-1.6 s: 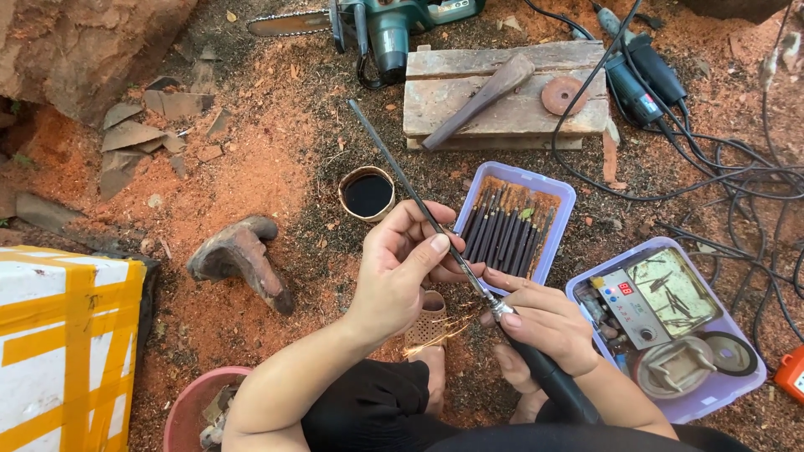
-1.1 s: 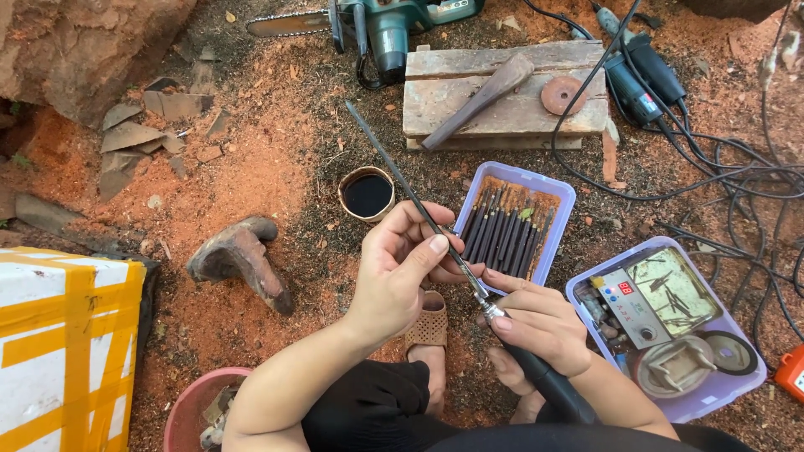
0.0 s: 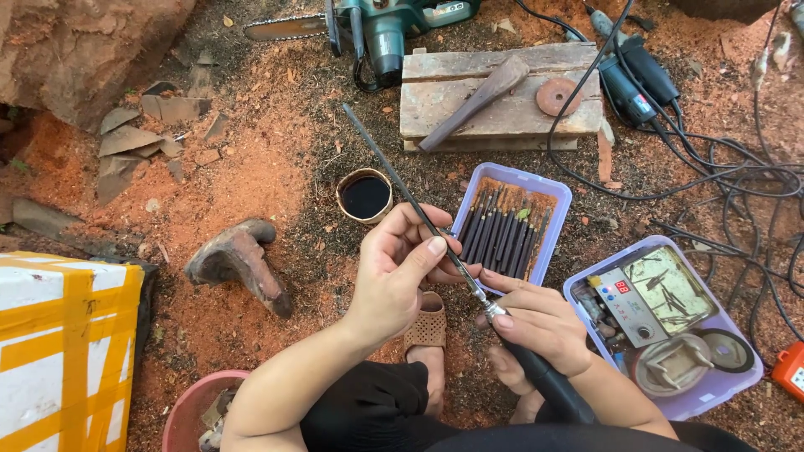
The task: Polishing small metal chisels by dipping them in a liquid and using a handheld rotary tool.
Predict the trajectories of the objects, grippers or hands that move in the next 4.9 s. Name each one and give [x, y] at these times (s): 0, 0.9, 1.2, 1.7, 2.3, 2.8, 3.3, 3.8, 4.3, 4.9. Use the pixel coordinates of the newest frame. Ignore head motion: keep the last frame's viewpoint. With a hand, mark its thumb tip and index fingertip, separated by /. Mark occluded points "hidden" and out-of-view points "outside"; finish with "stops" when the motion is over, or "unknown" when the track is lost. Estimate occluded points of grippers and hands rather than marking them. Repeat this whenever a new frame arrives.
black handheld rotary tool: [538, 368] [540, 366] [533, 369] [532, 369] [539, 366] [535, 369] [532, 370] [540, 368] [628, 299] [608, 279]
long narrow-tipped metal chisel: [412, 200] [410, 197] [408, 200] [408, 200] [409, 201] [410, 202] [409, 202] [410, 201] [358, 197] [356, 172]
left hand: [437, 243]/[444, 221] [440, 244]/[445, 222] [438, 244]/[443, 222] [436, 243]/[443, 221] [436, 245]/[443, 223] [437, 245]/[444, 223] [435, 243]/[442, 221] [434, 244]/[441, 223] [360, 199]/[360, 195] [341, 161]/[342, 160]
right hand: [492, 339]/[496, 323] [495, 339]/[500, 320] [491, 341]/[493, 324] [491, 343]/[491, 324] [497, 340]/[501, 320] [494, 343]/[495, 321] [491, 344]/[491, 325] [499, 337]/[501, 319] [589, 269]/[606, 225] [577, 237]/[592, 215]

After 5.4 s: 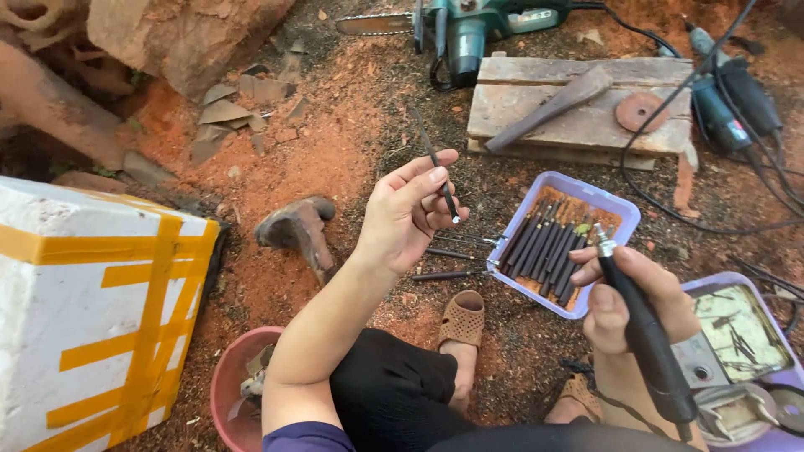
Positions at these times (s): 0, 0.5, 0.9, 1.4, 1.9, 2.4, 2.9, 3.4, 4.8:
black handheld rotary tool: [646, 336] [599, 357] [573, 360] [567, 357] [564, 358] [563, 358] [563, 358] [564, 359] [763, 297]
long narrow-tipped metal chisel: [437, 167] [467, 181] [482, 193] [480, 190] [481, 191] [481, 192] [482, 194] [481, 193] [414, 194]
left hand: [434, 173]/[449, 154] [466, 191]/[479, 168] [493, 214]/[498, 182] [494, 216]/[495, 180] [497, 217]/[496, 181] [495, 216]/[496, 182] [496, 216]/[497, 183] [494, 216]/[496, 184] [418, 200]/[414, 195]
right hand: [608, 280]/[629, 259] [554, 322]/[579, 300] [533, 341]/[553, 316] [528, 336]/[540, 309] [523, 331]/[535, 307] [524, 330]/[536, 307] [524, 329]/[536, 310] [524, 330]/[538, 309] [739, 207]/[725, 226]

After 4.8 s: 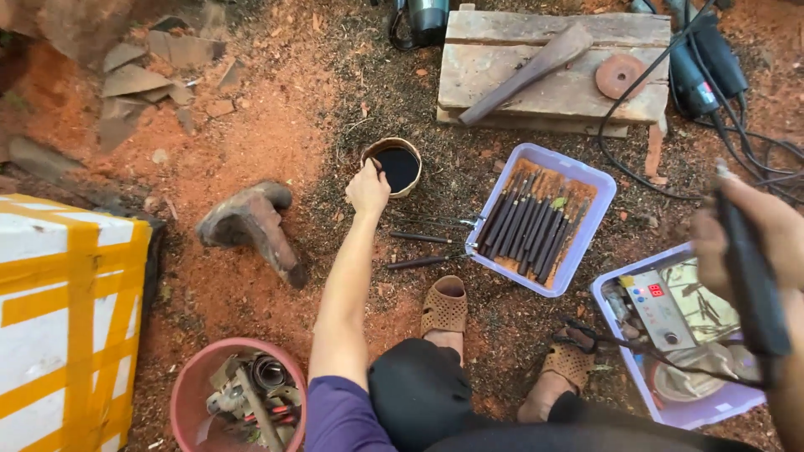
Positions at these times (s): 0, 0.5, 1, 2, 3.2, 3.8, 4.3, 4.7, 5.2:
black handheld rotary tool: [750, 276] [703, 270] [655, 441] [602, 422] [600, 422] [600, 423] [626, 411] [776, 321] hidden
long narrow-tipped metal chisel: [376, 166] [396, 119] [466, 150] [475, 168] [477, 172] [477, 174] [470, 165] [367, 157] [388, 185]
left hand: [380, 172]/[376, 167] [387, 112]/[390, 90] [493, 200]/[504, 158] [500, 218]/[512, 179] [499, 220]/[510, 182] [499, 223]/[509, 183] [494, 212]/[501, 181] [384, 172]/[385, 168] [393, 182]/[393, 187]
right hand: [732, 181]/[715, 202] [661, 213]/[691, 186] [597, 382]/[627, 370] [548, 365]/[573, 350] [543, 363]/[565, 350] [542, 367]/[564, 353] [571, 361]/[600, 344] [743, 223]/[739, 253] unknown

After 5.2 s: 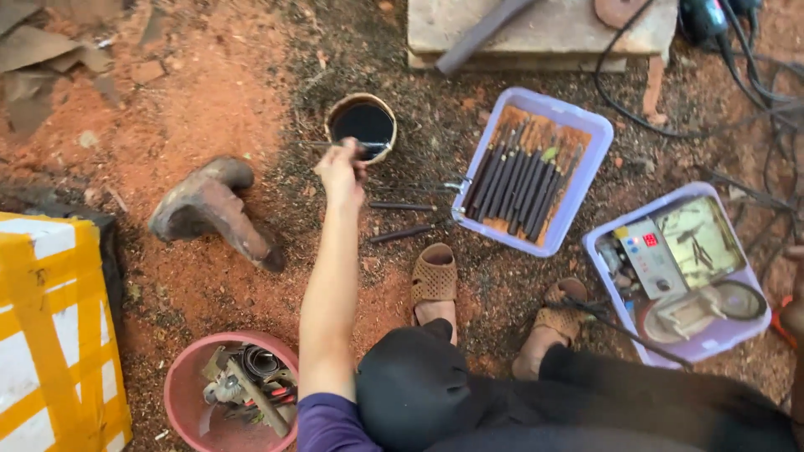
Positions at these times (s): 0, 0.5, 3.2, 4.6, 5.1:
long narrow-tipped metal chisel: [343, 144] [441, 148] [425, 139] stops
long flared-tip metal chisel: [415, 188] [415, 188] [459, 243] [344, 137] [353, 139]
left hand: [349, 141]/[350, 148] [446, 151]/[447, 157] [450, 247]/[462, 245] [344, 143]/[344, 143] [346, 136]/[354, 126]

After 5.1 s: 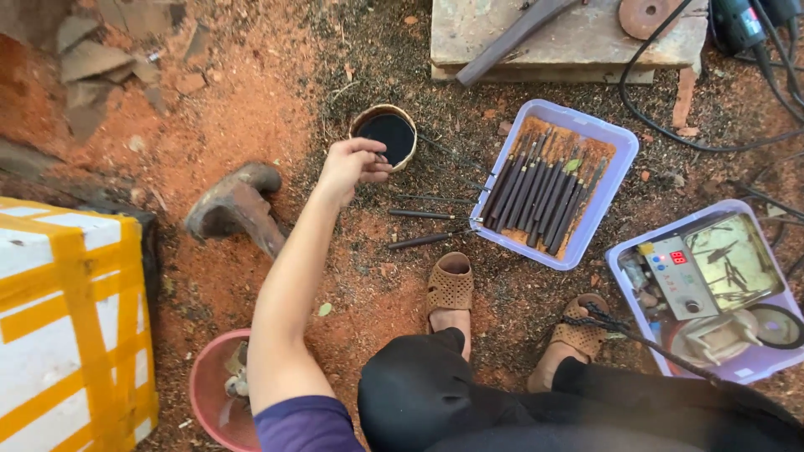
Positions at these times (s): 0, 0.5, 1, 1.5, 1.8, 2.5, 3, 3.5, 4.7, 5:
long flared-tip metal chisel: [381, 157] [363, 139] [382, 155] [495, 238] [515, 265] [510, 280] [516, 282] [515, 282] [520, 293] [519, 295]
left hand: [372, 156]/[381, 147] [357, 118]/[367, 119] [411, 200]/[426, 136] [496, 285]/[537, 238] [522, 311]/[552, 271] [524, 334]/[555, 293] [525, 337]/[554, 293] [525, 334]/[552, 293] [531, 348]/[561, 307] [529, 352]/[560, 309]

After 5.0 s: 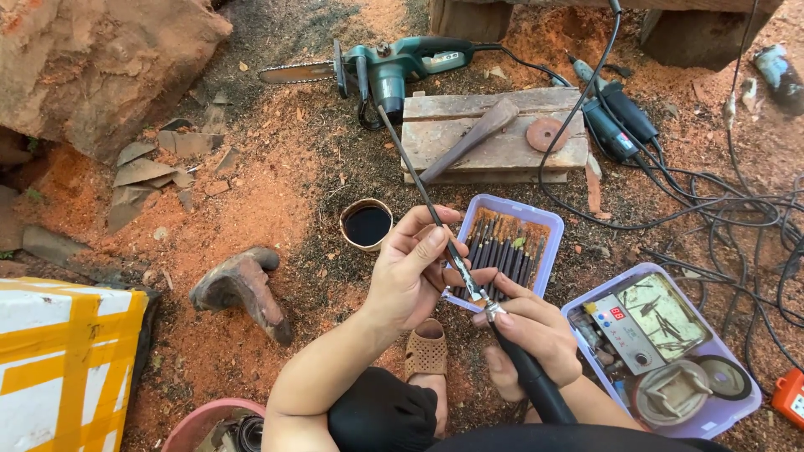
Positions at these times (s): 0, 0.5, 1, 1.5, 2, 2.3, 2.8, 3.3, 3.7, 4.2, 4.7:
black handheld rotary tool: [529, 372] [525, 374] [526, 375] [523, 375] [524, 376] [548, 365] [569, 363] [557, 375] [529, 376] [522, 374] [522, 373]
long flared-tip metal chisel: [430, 203] [430, 203] [430, 204] [429, 205] [430, 205] [425, 205] [423, 210] [427, 215] [429, 219] stops
left hand: [438, 232]/[451, 216] [437, 232]/[451, 216] [438, 232]/[451, 217] [437, 233]/[450, 219] [435, 232]/[448, 220] [436, 240]/[449, 222] [450, 260]/[456, 237] [441, 240]/[444, 229] stops
right hand: [494, 341]/[501, 324] [486, 346]/[496, 326] [487, 346]/[496, 327] [487, 347]/[494, 328] [486, 349]/[493, 328] [527, 323]/[509, 294] [539, 335]/[551, 309] [520, 354]/[534, 327] [495, 352]/[502, 330] [486, 343]/[495, 324] [483, 343]/[493, 327]

